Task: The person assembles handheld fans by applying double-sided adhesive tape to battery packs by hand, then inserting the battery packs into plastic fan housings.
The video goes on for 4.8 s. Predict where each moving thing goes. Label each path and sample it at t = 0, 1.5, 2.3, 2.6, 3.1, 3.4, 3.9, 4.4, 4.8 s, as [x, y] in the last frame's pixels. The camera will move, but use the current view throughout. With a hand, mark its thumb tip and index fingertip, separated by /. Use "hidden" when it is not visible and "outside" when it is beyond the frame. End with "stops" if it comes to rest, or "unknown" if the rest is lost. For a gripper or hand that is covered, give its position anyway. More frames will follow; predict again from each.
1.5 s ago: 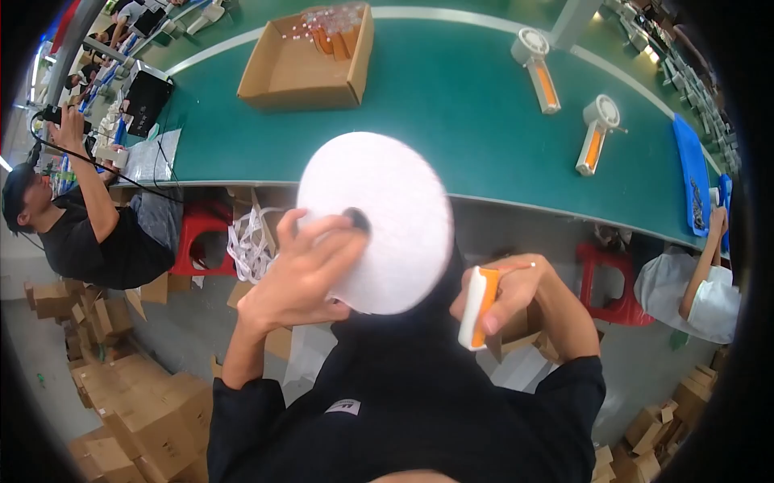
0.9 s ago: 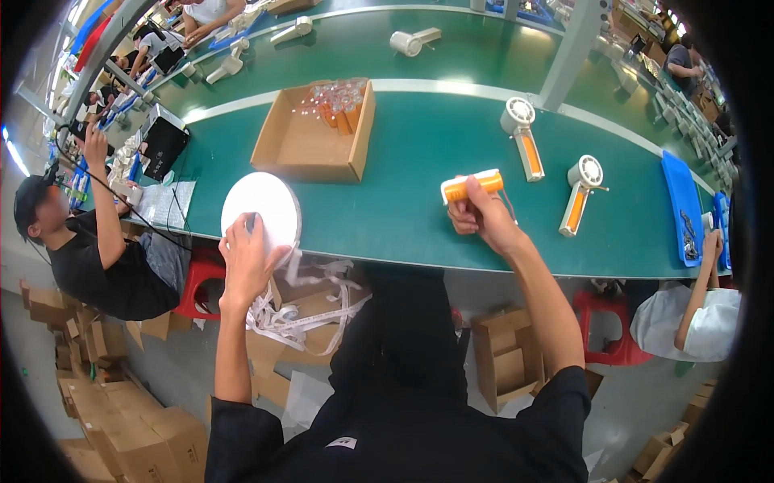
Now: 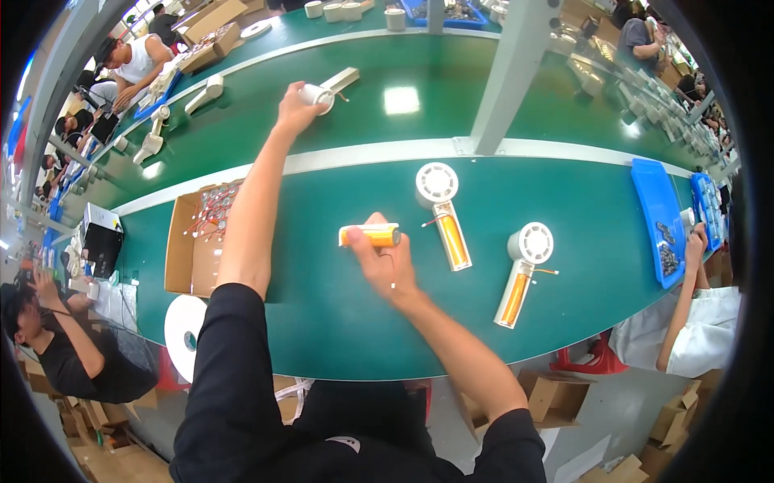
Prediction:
orange battery pack: [369, 235] [399, 324] [406, 334] [424, 324] [433, 322] [425, 333] [387, 348] [367, 353] [349, 357]
white fan housing: [327, 92] [321, 316] [317, 319] [313, 316] [308, 321] [305, 329] [307, 341] [309, 344] [315, 338]
left hand: [329, 105]/[301, 83] [342, 310]/[287, 269] [303, 298]/[295, 277] [298, 293]/[291, 274] [295, 296]/[289, 281] [291, 300]/[287, 283] [297, 304]/[300, 291] [300, 307]/[298, 292] [305, 301]/[306, 292]
right hand: [349, 228]/[354, 245] [411, 329]/[394, 295] [413, 335]/[404, 302] [430, 323]/[427, 291] [448, 318]/[451, 299] [436, 329]/[441, 307] [389, 355]/[407, 319] [369, 358]/[376, 327] [351, 365]/[344, 337]

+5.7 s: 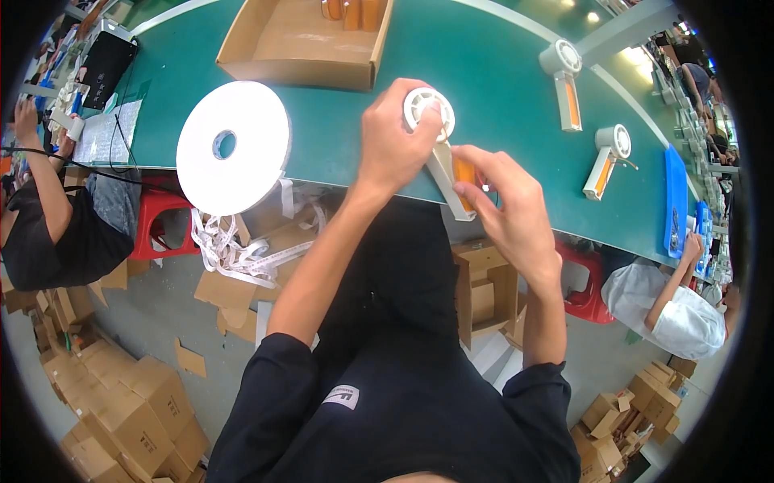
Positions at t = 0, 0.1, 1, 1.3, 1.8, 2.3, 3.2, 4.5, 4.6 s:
orange battery pack: [464, 180] [460, 181] [452, 198] [446, 197] [448, 179] [446, 171] [629, 185] [631, 195] [631, 196]
white fan housing: [439, 147] [438, 147] [435, 157] [429, 159] [426, 147] [419, 141] [632, 157] [634, 179] [634, 179]
left hand: [434, 106]/[427, 95] [434, 108]/[426, 95] [433, 112]/[429, 102] [423, 116]/[422, 104] [415, 113]/[415, 95] [402, 111]/[401, 90] [438, 115]/[439, 103] [336, 9]/[327, 4] [336, 11]/[326, 5]
right hand: [462, 185]/[460, 149] [460, 188]/[454, 154] [449, 235]/[442, 164] [456, 242]/[439, 166] [460, 198]/[454, 168] [463, 186]/[459, 171] [627, 181]/[623, 185] [636, 196]/[638, 201] [636, 198]/[637, 203]

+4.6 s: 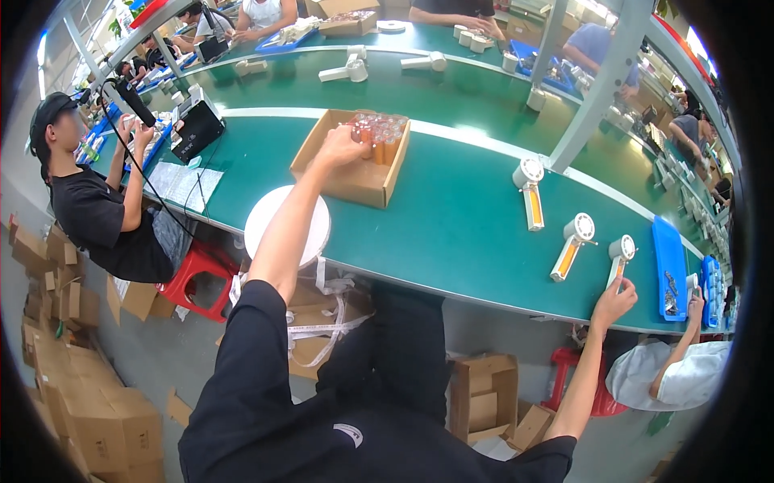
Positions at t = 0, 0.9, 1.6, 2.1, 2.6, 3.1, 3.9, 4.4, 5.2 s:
white tape roll: [285, 226] [285, 226] [285, 226] [304, 239] [319, 263] [314, 260] [371, 289] [372, 292] [380, 293]
orange battery pack: [358, 135] [309, 138] [389, 292] [361, 308] [423, 312] [425, 329] [437, 325] [432, 327] [455, 328]
left hand: [369, 146]/[364, 140] [298, 149]/[287, 133] [346, 315]/[345, 283] [310, 300]/[298, 250] [351, 326]/[313, 267] [342, 313]/[305, 264] [381, 353]/[370, 299] [400, 354]/[375, 300] [413, 349]/[380, 300]
right hand: [620, 276]/[624, 281] [601, 287]/[609, 289] [387, 294]/[387, 274] [359, 314]/[355, 297] [419, 318]/[416, 298] [418, 336]/[421, 318] [426, 329]/[439, 304] [424, 329]/[431, 311] [434, 331]/[467, 328]

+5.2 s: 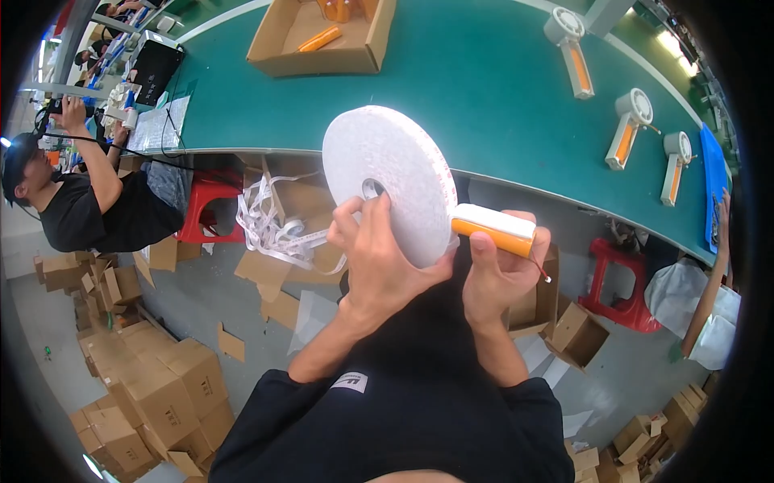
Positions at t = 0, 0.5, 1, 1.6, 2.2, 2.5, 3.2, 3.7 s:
white tape roll: [387, 186] [369, 174] [363, 196] [356, 235] [183, 146] [217, 112] stops
orange battery pack: [493, 231] [498, 224] [466, 246] [368, 303] [567, 222] [536, 191] [497, 56] [478, 65]
left hand: [441, 253]/[390, 195] [424, 248]/[381, 190] [412, 262]/[366, 207] [367, 312]/[346, 266] [231, 182]/[178, 156] [246, 140]/[210, 115] outside outside
right hand: [465, 236]/[510, 230] [469, 233]/[514, 224] [421, 244]/[450, 239] [378, 282]/[395, 286] [588, 236]/[556, 205] [511, 188]/[538, 185] [492, 45]/[495, 56] [465, 61]/[480, 64]

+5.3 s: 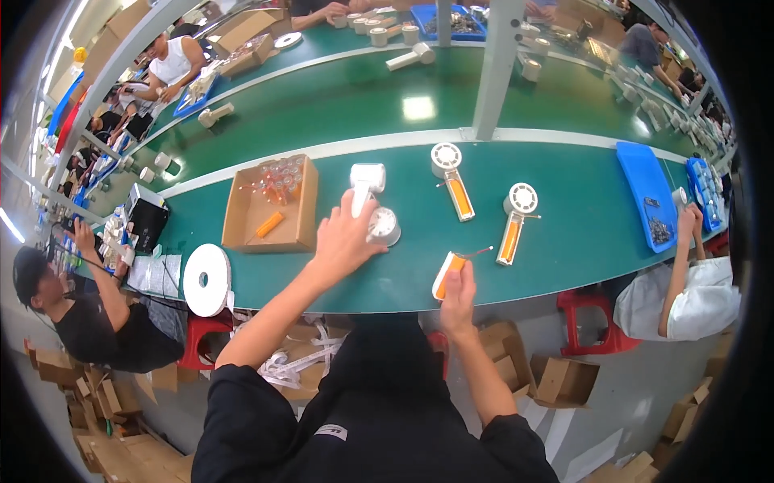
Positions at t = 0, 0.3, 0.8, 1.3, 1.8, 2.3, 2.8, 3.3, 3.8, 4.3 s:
orange battery pack: [449, 275] [565, 275] [557, 281] [558, 282] [561, 263] [551, 277] [501, 319] [499, 318] [463, 299] [455, 293]
white fan housing: [411, 57] [411, 57] [416, 56] [431, 61] [444, 99] [434, 254] [436, 265] [444, 262] [447, 266] [447, 278]
left hand: [380, 249]/[373, 207] [394, 192]/[384, 149] [402, 68]/[395, 51] [418, 72]/[411, 67] [415, 135]/[413, 129] [432, 300]/[425, 296] [439, 277]/[443, 221] [459, 243]/[457, 217] [451, 239]/[453, 222] [452, 236]/[447, 218]
right hand: [455, 268]/[448, 272] [578, 276]/[566, 265] [568, 278]/[563, 277] [566, 279]/[562, 275] [570, 261]/[563, 259] [565, 275]/[548, 275] [512, 315]/[501, 317] [502, 318]/[513, 299] [459, 296]/[478, 272] [449, 291]/[464, 271]

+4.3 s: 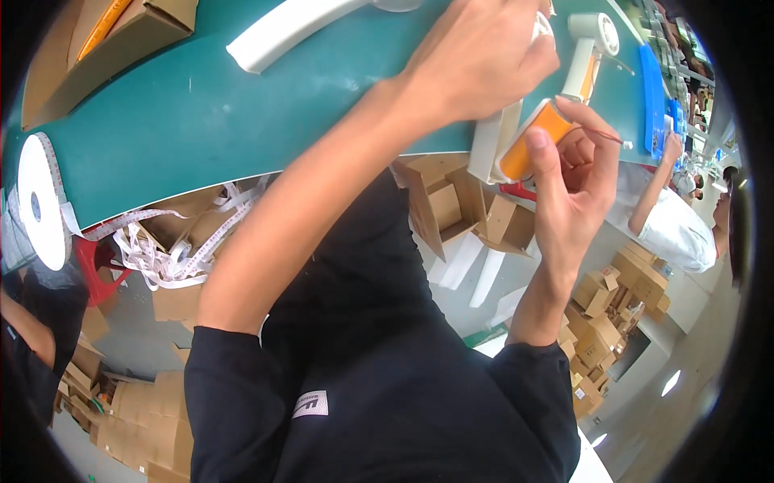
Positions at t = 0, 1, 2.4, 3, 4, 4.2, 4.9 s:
orange battery pack: [536, 140] [593, 200] [530, 144] [513, 144] [497, 139] [499, 137] [474, 192]
white fan housing: [508, 103] [514, 106] [514, 117] [515, 111] [511, 107] [512, 104] [495, 127]
left hand: [531, 35]/[527, 1] [552, 37]/[552, 9] [546, 40]/[540, 19] [551, 47]/[550, 19] [549, 53]/[541, 14] [547, 50]/[544, 17] [477, 209]/[478, 156]
right hand: [527, 134]/[554, 105] [610, 215]/[649, 208] [519, 130]/[542, 107] [503, 164]/[516, 102] [484, 178]/[504, 99] [485, 172]/[505, 94] [463, 224]/[508, 146]

